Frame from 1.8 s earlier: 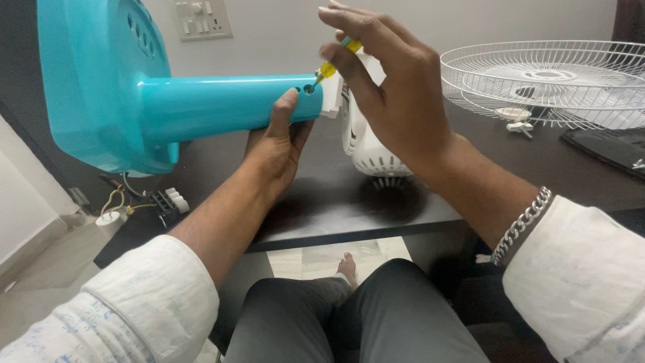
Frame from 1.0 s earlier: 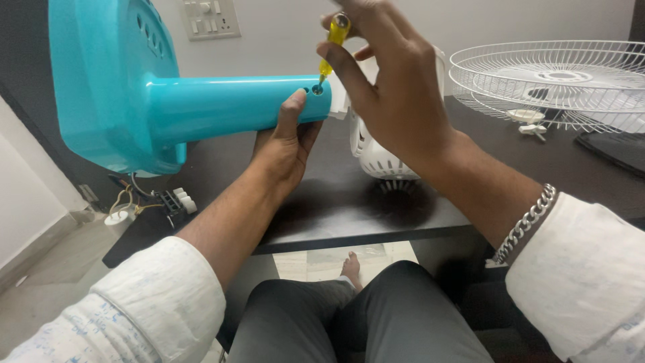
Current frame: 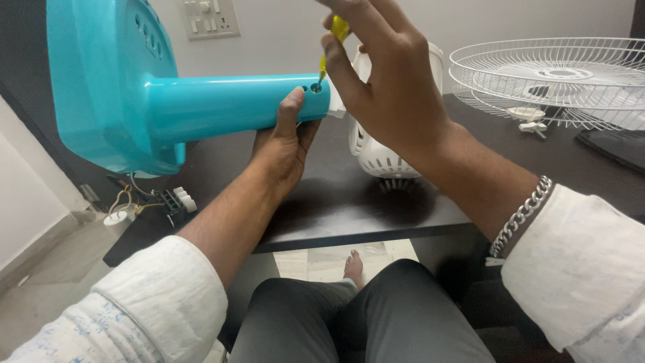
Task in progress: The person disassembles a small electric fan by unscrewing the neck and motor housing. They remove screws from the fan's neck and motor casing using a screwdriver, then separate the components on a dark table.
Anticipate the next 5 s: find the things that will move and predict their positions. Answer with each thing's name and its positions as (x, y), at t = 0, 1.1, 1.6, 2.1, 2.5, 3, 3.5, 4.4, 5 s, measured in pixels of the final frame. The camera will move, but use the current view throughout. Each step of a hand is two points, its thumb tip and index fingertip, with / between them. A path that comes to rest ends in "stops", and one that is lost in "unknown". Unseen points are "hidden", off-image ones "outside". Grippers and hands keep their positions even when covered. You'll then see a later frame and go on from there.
teal fan base and neck: (159, 104) (163, 109) (157, 116) (155, 120) (155, 121) (154, 126) (159, 120) (183, 126) (181, 130)
white fan motor housing: (383, 147) (402, 136) (398, 133) (394, 139) (395, 142) (393, 145) (397, 142) (391, 145) (404, 145)
yellow screwdriver: (328, 52) (322, 46) (317, 44) (322, 46) (322, 45) (320, 49) (322, 51) (348, 73) (350, 89)
left hand: (304, 88)/(294, 89) (305, 90)/(291, 88) (302, 90)/(289, 90) (305, 90)/(287, 95) (305, 90)/(287, 91) (302, 90)/(295, 91) (304, 90)/(292, 93) (287, 98)/(300, 117) (338, 161)/(339, 151)
right hand: (327, 42)/(319, 1) (326, 22)/(317, 10) (319, 22)/(321, 23) (317, 17)/(320, 18) (319, 21)/(311, 11) (320, 21)/(317, 18) (320, 22)/(314, 16) (331, 81)/(321, 76) (343, 123)/(327, 96)

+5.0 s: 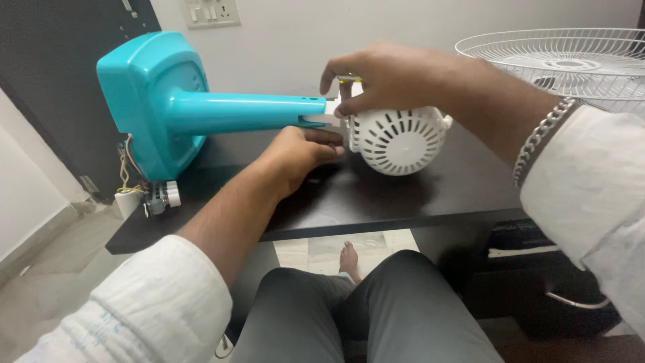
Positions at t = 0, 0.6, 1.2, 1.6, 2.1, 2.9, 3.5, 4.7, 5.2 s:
teal fan base and neck: (184, 111) (184, 111) (184, 111) (184, 111) (194, 111) (212, 104) (212, 105) (226, 103) (226, 103)
yellow screwdriver: (351, 80) (364, 64) (380, 58) (360, 41) (353, 76) (367, 70) (352, 69) (494, 79) (508, 124)
long brass bolt: hidden hidden hidden hidden hidden (340, 94) hidden (434, 96) (408, 124)
left hand: (339, 154)/(340, 144) (316, 91)/(291, 54) (340, 80)/(299, 47) (318, 110)/(313, 139) (291, 95)/(303, 114) (315, 89)/(316, 103) (319, 87)/(318, 105) (422, 104)/(417, 94) (410, 132)/(403, 120)
right hand: (344, 114)/(328, 87) (344, 86)/(341, 73) (338, 75)/(335, 70) (338, 54)/(337, 48) (340, 90)/(340, 82) (339, 95)/(342, 82) (339, 87)/(339, 80) (440, 100)/(441, 95) (481, 134)/(486, 131)

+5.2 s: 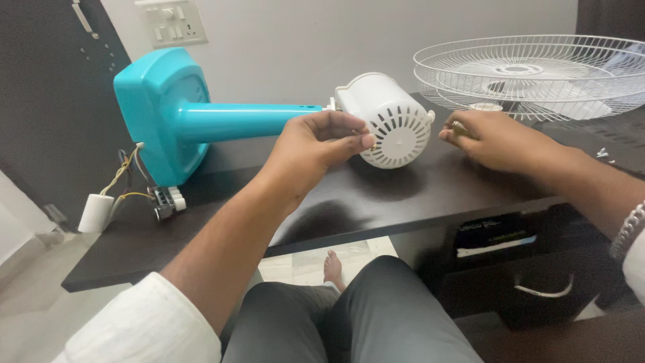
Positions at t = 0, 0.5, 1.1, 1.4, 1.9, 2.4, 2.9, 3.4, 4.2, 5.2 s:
yellow screwdriver: (462, 128) (453, 126) (443, 143) (458, 150) stops
long brass bolt: (367, 134) (342, 169) (325, 168) (309, 150) (246, 163) (250, 169) (253, 171) (253, 164) (253, 168) (252, 172)
left hand: (369, 142)/(362, 131) (341, 171)/(338, 162) (332, 168)/(334, 156) (315, 152)/(307, 133) (245, 169)/(248, 159) (243, 173)/(249, 173) (242, 175)/(258, 170) (242, 173)/(247, 159) (243, 174)/(244, 160) (241, 177)/(241, 164)
right hand: (441, 138)/(446, 134) (441, 134)/(452, 131) (441, 116)/(460, 121) (443, 42)/(436, 47) (254, 151)/(248, 139) (261, 174)/(251, 159) (266, 175)/(260, 165) (264, 171)/(257, 151) (269, 171)/(265, 159) (261, 163)/(267, 177)

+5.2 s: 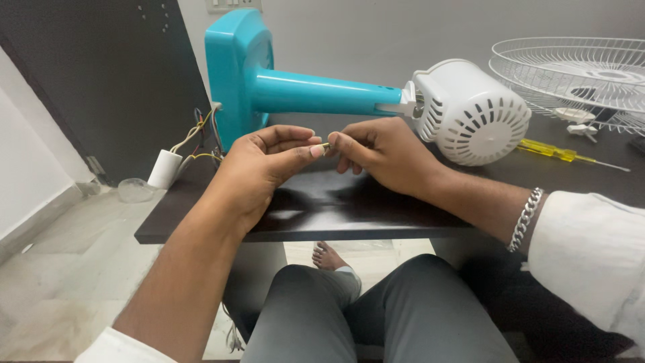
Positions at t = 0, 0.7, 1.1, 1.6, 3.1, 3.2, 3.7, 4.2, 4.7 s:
long brass bolt: (324, 146) (324, 145) (323, 141) (322, 139) (321, 137) (321, 136) (323, 140) (343, 141) (573, 105)
small metal nut: (331, 145) (330, 144) (328, 140) (326, 138) (317, 137) (317, 137) (318, 141) (348, 142) (577, 106)
left hand: (315, 150)/(312, 137) (315, 148)/(312, 135) (314, 148)/(310, 135) (314, 144)/(311, 134) (308, 141)/(296, 124) (308, 141)/(296, 124) (312, 144)/(301, 129) (342, 147)/(330, 125) (406, 81)/(399, 67)
right hand: (333, 138)/(333, 155) (331, 148)/(329, 144) (334, 144)/(328, 119) (333, 147)/(330, 122) (322, 171)/(328, 142) (325, 162)/(330, 128) (332, 152)/(334, 137) (364, 156)/(360, 142) (594, 113)/(603, 109)

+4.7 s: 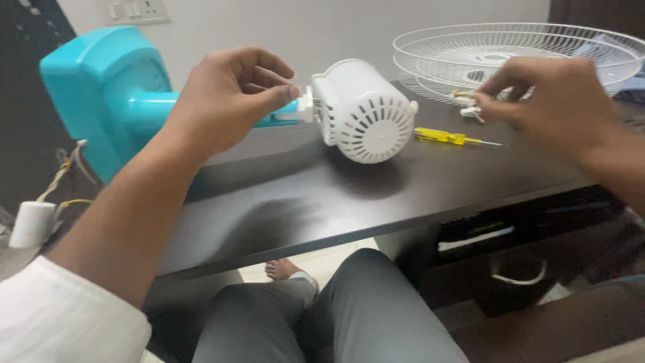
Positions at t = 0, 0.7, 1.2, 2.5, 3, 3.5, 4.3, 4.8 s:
teal fan base and neck: (139, 113) (139, 113) (139, 113) (139, 107) (178, 75) (196, 77) (200, 100) (200, 100)
white fan motor housing: (363, 111) (363, 111) (363, 111) (365, 118) (380, 112) (376, 114) stops
yellow screwdriver: (453, 138) (453, 138) (453, 138) (351, 73) (391, 66) (386, 72) (386, 76) (384, 77)
long brass bolt: (464, 94) (484, 119) hidden hidden hidden hidden hidden hidden
white capacitor with wires: (32, 224) (32, 224) (32, 224) hidden hidden hidden (116, 147) (120, 146)
left hand: (293, 92)/(288, 76) (316, 96)/(312, 82) (304, 100)/(300, 88) (285, 135)/(247, 104) (229, 149)/(262, 95) (238, 163)/(271, 103) (118, 165)/(110, 156) (104, 119)/(106, 119)
right hand: (481, 100)/(488, 95) (496, 126)/(499, 121) (458, 102)/(470, 99) (331, 122)/(366, 72) (374, 112)/(390, 64) (380, 126)/(383, 66) stops

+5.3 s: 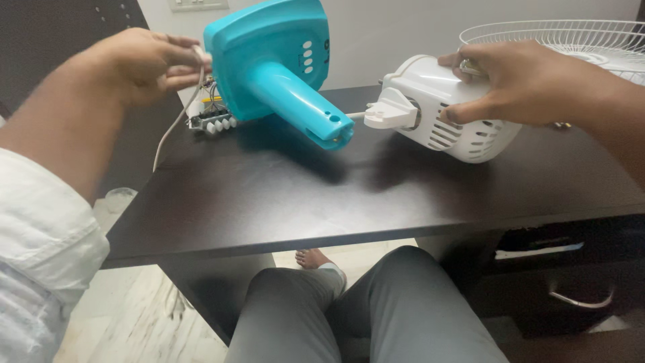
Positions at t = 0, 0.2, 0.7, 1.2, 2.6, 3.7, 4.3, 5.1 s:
teal fan base and neck: (272, 81) (272, 81) (272, 81) (277, 77) (278, 72) (254, 52) (186, 68) (173, 87)
white fan motor housing: (448, 109) (446, 106) (444, 108) (438, 107) (437, 126) (429, 131) (420, 80) (419, 116)
yellow screwdriver: (471, 68) (475, 65) (477, 65) (460, 80) (478, 61) (489, 80) (478, 97) (500, 113)
left hand: (202, 63)/(198, 49) (203, 110)/(203, 90) (262, 88)/(246, 60) (402, 157)/(369, 89) (309, 90)/(258, 86) (298, 135)/(324, 90) (298, 117)/(302, 49) (285, 152)/(291, 118)
right hand: (448, 123)/(457, 60) (444, 123)/(461, 61) (437, 133)/(466, 65) (425, 145)/(454, 71) (449, 66)/(457, 90) (441, 79)/(458, 84) (439, 143)/(451, 82) (451, 144)/(477, 115)

